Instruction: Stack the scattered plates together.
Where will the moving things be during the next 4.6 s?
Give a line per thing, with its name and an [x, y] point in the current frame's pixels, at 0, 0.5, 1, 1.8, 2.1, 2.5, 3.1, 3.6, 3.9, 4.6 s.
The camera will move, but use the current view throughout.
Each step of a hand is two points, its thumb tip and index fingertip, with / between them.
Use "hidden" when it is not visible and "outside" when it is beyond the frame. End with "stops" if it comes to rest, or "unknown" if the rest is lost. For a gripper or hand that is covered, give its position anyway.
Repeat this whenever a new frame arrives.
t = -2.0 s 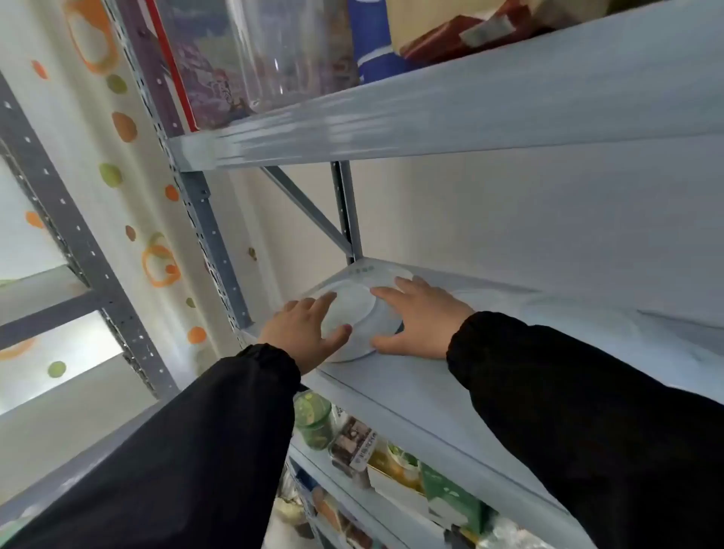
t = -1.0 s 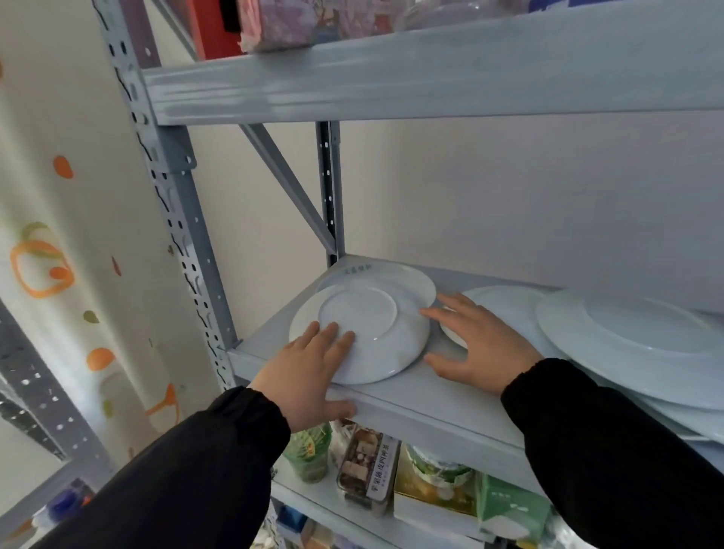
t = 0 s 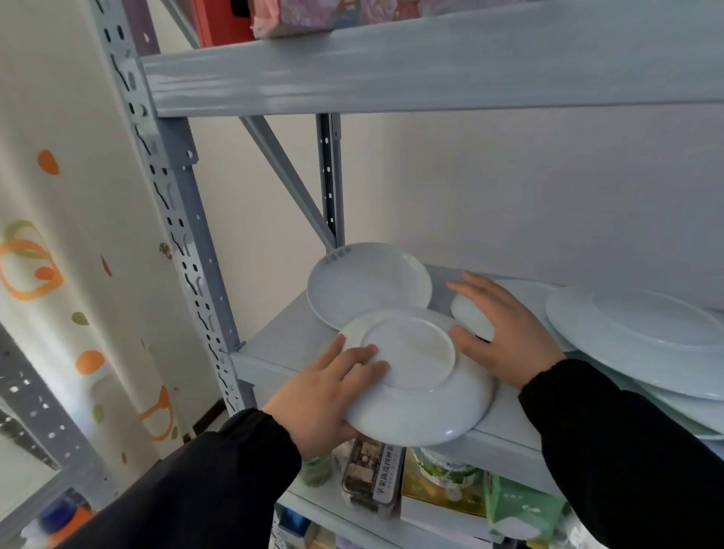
white plate with blue lettering: [414, 376] [411, 334] [334, 257] [344, 292] [348, 293] [349, 293] [326, 281] stops
white plate with blue lettering: [650, 337] [650, 337] [650, 337] [650, 337] [650, 337] [650, 337] [650, 337] [650, 337] [650, 337] [632, 340]
left hand: [365, 420]/[383, 363] [334, 346]/[362, 306] [314, 279]/[302, 255] [303, 301]/[276, 272] [303, 300]/[281, 271] [319, 288]/[290, 264] [365, 306]/[361, 271] [499, 356]/[494, 311] [546, 342]/[540, 300] [520, 328]/[508, 294]
right hand: [454, 327]/[448, 280] [505, 287]/[496, 249] [471, 311]/[474, 259] [454, 330]/[449, 277] [451, 335]/[446, 284] [447, 339]/[441, 294] [455, 348]/[447, 299] [541, 377]/[532, 317] [640, 381]/[642, 312] [649, 392]/[635, 332]

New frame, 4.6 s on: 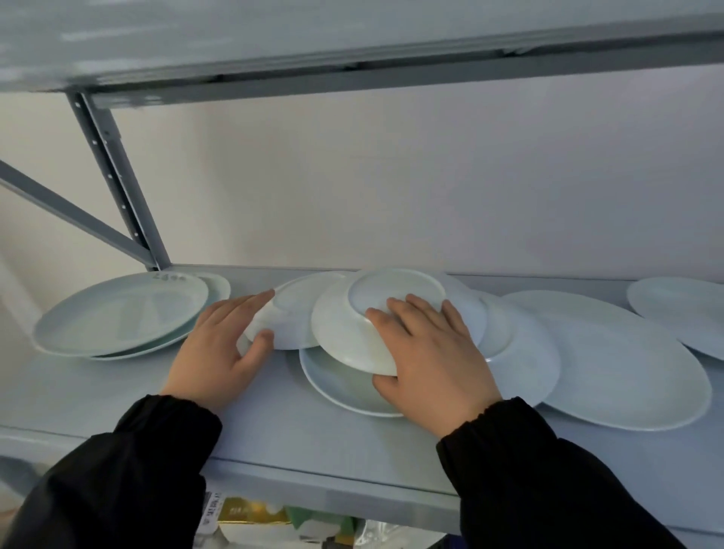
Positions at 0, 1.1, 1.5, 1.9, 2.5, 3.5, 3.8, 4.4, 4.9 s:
white plate with blue lettering: [398, 320] [189, 257] [154, 259] [131, 302] [94, 309] [67, 303] stops
left hand: [266, 331]/[269, 295] [160, 346]/[169, 307] [87, 327]/[94, 285] [63, 324]/[62, 288] [70, 329]/[76, 294] [85, 341]/[97, 312] [84, 344]/[100, 315] [215, 334]/[235, 298] [280, 345]/[311, 298]
right hand: [386, 375]/[378, 316] [278, 300]/[232, 247] [209, 275]/[211, 245] [205, 297]/[207, 257] [159, 321]/[172, 285] [170, 346]/[181, 316] [178, 346]/[186, 318] [244, 369]/[257, 339] [332, 363]/[344, 341]

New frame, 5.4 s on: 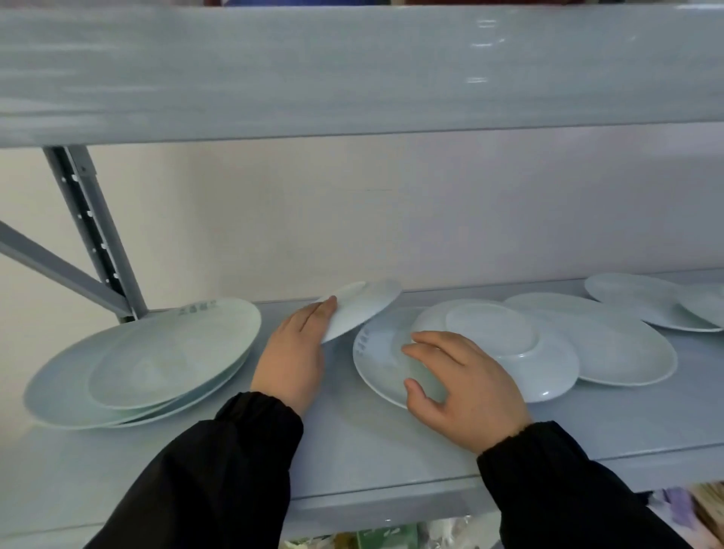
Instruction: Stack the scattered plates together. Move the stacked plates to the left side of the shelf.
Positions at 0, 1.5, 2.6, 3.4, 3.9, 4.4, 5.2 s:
plain white plate: [353, 309] [131, 361] [148, 353] [137, 352] stops
left hand: [305, 343]/[327, 297] [36, 400]/[36, 369] [67, 378]/[29, 358] [181, 383]/[173, 331] [358, 366]/[342, 324] [409, 333]/[398, 301] [378, 329]/[370, 308]
right hand: [413, 379]/[410, 352] [228, 396]/[216, 373] [233, 402]/[222, 373] [247, 420]/[228, 364] [378, 430]/[354, 385] [534, 373]/[522, 320] [533, 389]/[510, 344]

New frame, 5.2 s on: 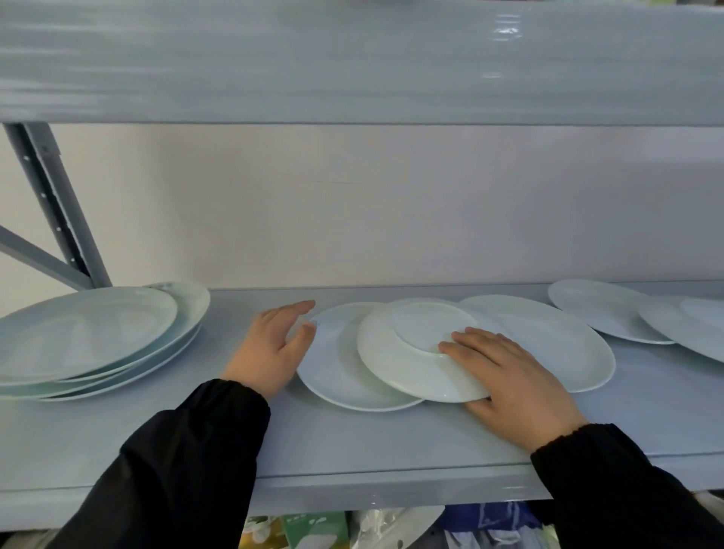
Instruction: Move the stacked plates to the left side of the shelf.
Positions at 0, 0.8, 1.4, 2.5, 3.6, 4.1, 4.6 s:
white plate with blue lettering: [430, 349] [399, 339] [408, 341] [443, 338] stops
white plate with blue lettering: [549, 340] [549, 340] [549, 340] [549, 340] [595, 369] [614, 386] [463, 266]
left hand: [308, 322]/[313, 300] [297, 324]/[306, 300] [288, 319]/[299, 302] [373, 339]/[371, 311] [680, 459]/[624, 407] [617, 488]/[671, 444] [473, 320]/[479, 303]
right hand: [463, 390]/[444, 345] [465, 325]/[454, 277] [477, 326]/[461, 287] [518, 361]/[503, 332] [648, 350]/[628, 327] [679, 323]/[652, 314] [552, 359]/[537, 347]

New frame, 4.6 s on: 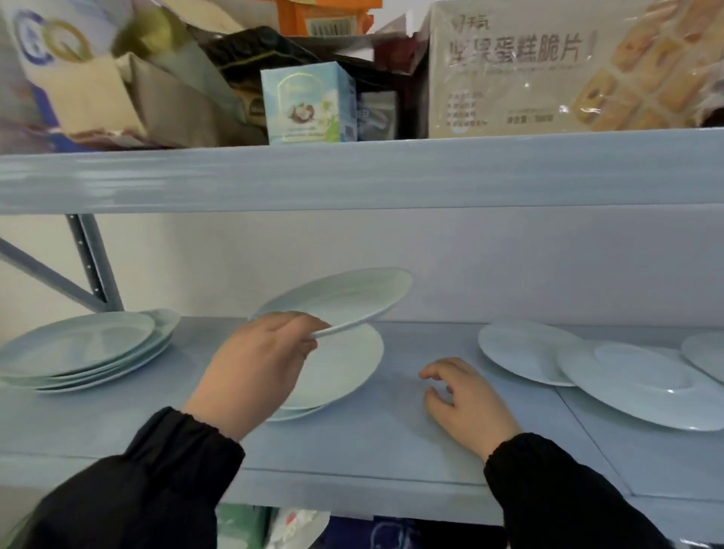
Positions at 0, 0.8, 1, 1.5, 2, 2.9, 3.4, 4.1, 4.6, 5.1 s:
white plate with blue lettering: [334, 302] [259, 362] [259, 362] [265, 362] [290, 362] stops
small plain white plate: [527, 351] [527, 351] [527, 351] [527, 351] [527, 351] [527, 351] [527, 351] [518, 351] [492, 372] [499, 375]
left hand: [303, 344]/[315, 331] [266, 411]/[269, 403] [267, 413]/[268, 402] [291, 411]/[280, 400] [369, 407]/[363, 380] [473, 363]/[472, 346] [468, 360]/[469, 338] [473, 362]/[476, 344] [459, 356]/[458, 340] [435, 369]/[447, 358]
right hand: [429, 390]/[419, 378] [409, 391]/[397, 380] [408, 393]/[397, 383] [429, 389]/[417, 378] [461, 388]/[450, 379] [547, 383]/[525, 374] [531, 385]/[515, 376] [506, 401]/[505, 368] [498, 427]/[474, 394] [507, 426]/[487, 409]

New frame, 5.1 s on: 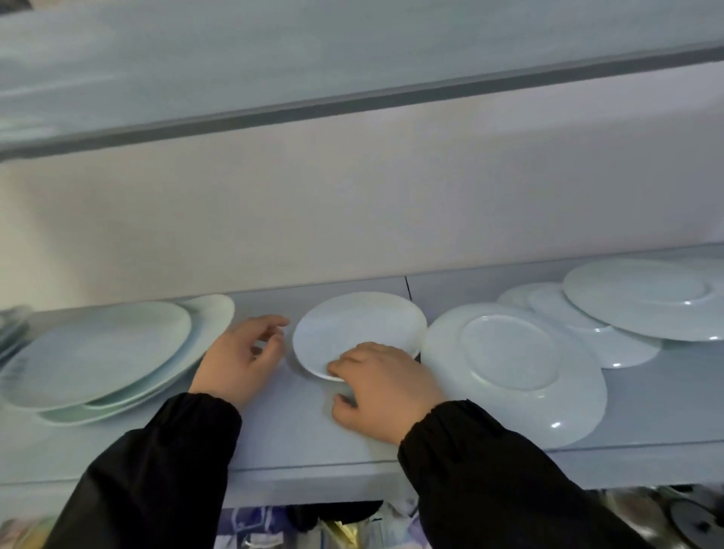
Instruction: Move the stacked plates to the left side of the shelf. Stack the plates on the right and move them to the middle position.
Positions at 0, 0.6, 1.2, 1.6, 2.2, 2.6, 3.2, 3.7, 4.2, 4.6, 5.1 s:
small white plate with lettering: [514, 371] [514, 371] [514, 371] [514, 371] [501, 378] [491, 414] [485, 380] [461, 292] [403, 321] [398, 321] [391, 323]
right hand: [339, 394]/[336, 376] [342, 383]/[345, 377] [363, 391]/[359, 376] [473, 410]/[474, 357] [476, 425]/[497, 361] [449, 480]/[487, 392] [533, 452]/[501, 374] [479, 331]/[498, 294] [435, 329]/[455, 286] [424, 327]/[443, 290] [419, 325]/[435, 297]

